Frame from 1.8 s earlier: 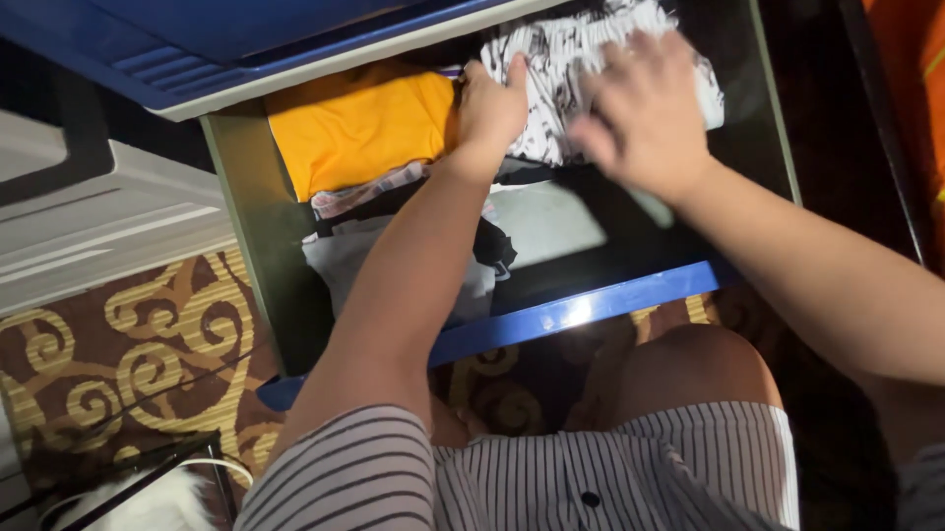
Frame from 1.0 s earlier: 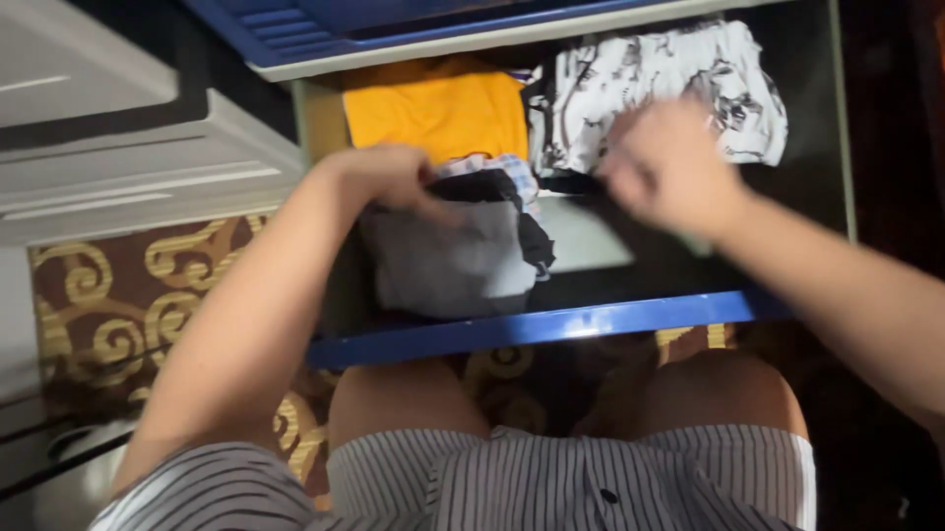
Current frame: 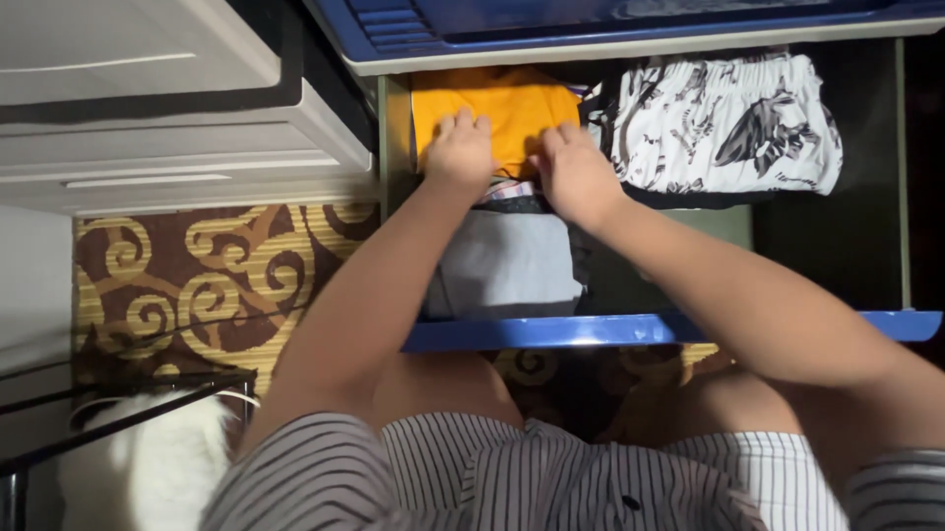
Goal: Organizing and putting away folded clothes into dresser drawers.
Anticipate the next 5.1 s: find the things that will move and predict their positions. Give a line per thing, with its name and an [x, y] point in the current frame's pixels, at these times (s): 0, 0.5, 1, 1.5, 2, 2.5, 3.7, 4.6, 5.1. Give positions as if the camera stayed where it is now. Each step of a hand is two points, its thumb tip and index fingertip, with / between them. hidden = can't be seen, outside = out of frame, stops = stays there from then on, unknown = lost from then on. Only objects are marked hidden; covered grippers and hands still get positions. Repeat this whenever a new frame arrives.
left hand: [484, 179]/[483, 155] [446, 158]/[453, 113] [487, 155]/[473, 129] [652, 221]/[722, 142] [643, 179]/[714, 94] unknown
right hand: [530, 173]/[545, 145] [538, 154]/[538, 87] [582, 254]/[553, 209] outside outside outside outside unknown

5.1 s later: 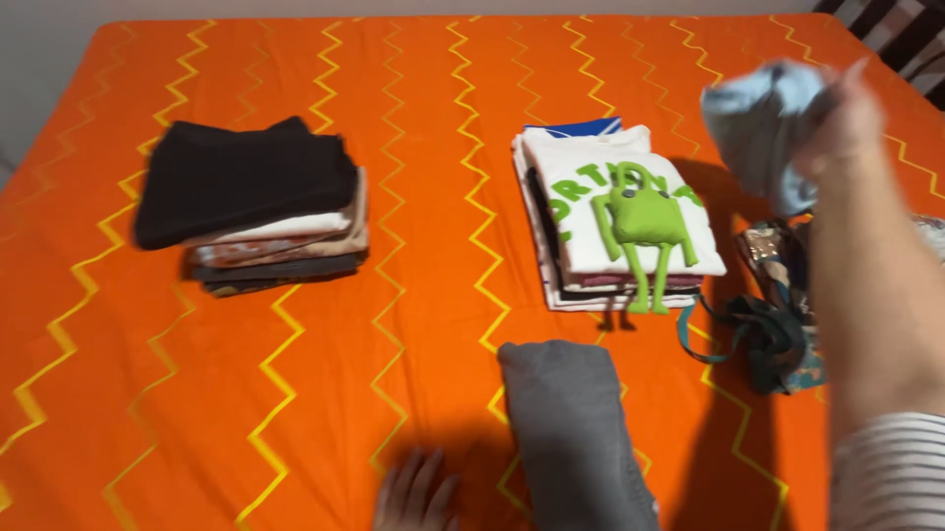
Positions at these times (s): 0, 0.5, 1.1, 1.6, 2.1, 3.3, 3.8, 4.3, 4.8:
light blue folded garment: [768, 133] [431, 106] [270, 194] [280, 169] hidden hidden hidden hidden hidden
stack of folded clothes with gray cartoon-print top: [783, 258] [783, 258] [783, 258] [840, 271] [845, 284] hidden outside outside outside
left hand: [456, 503]/[448, 475] [458, 499]/[454, 463] [453, 503]/[446, 466] [421, 504]/[415, 468] [414, 499]/[413, 468] outside unknown
right hand: [859, 65]/[799, 69] [407, 40]/[380, 61] [195, 260]/[219, 246] [908, 300]/[882, 296] [910, 276]/[874, 281] unknown

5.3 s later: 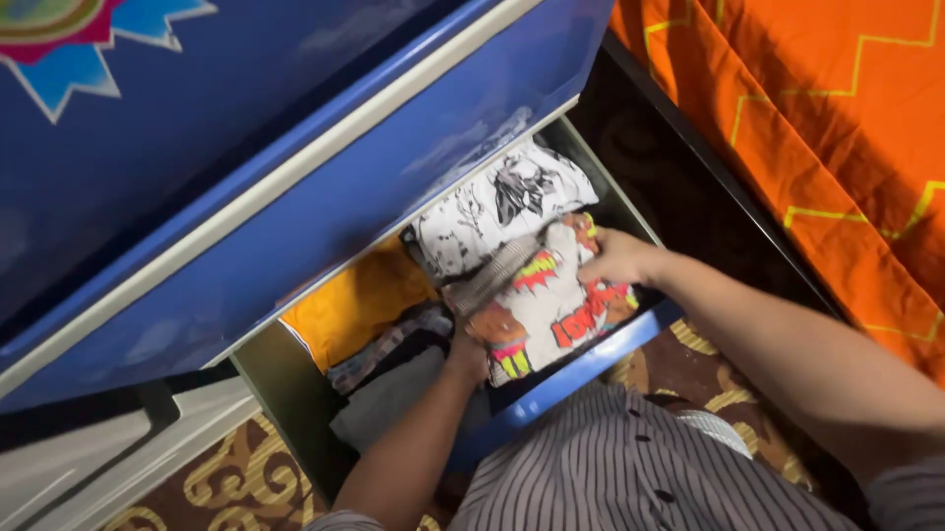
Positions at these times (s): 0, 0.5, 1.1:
stack of folded clothes with gray cartoon-print top: [543, 302] [529, 315] [516, 328]
left hand: [488, 307]/[503, 312] [444, 311]/[461, 309] [505, 283]/[480, 260]
right hand: [579, 279]/[567, 255] [567, 317]/[555, 248] [542, 358]/[541, 291]

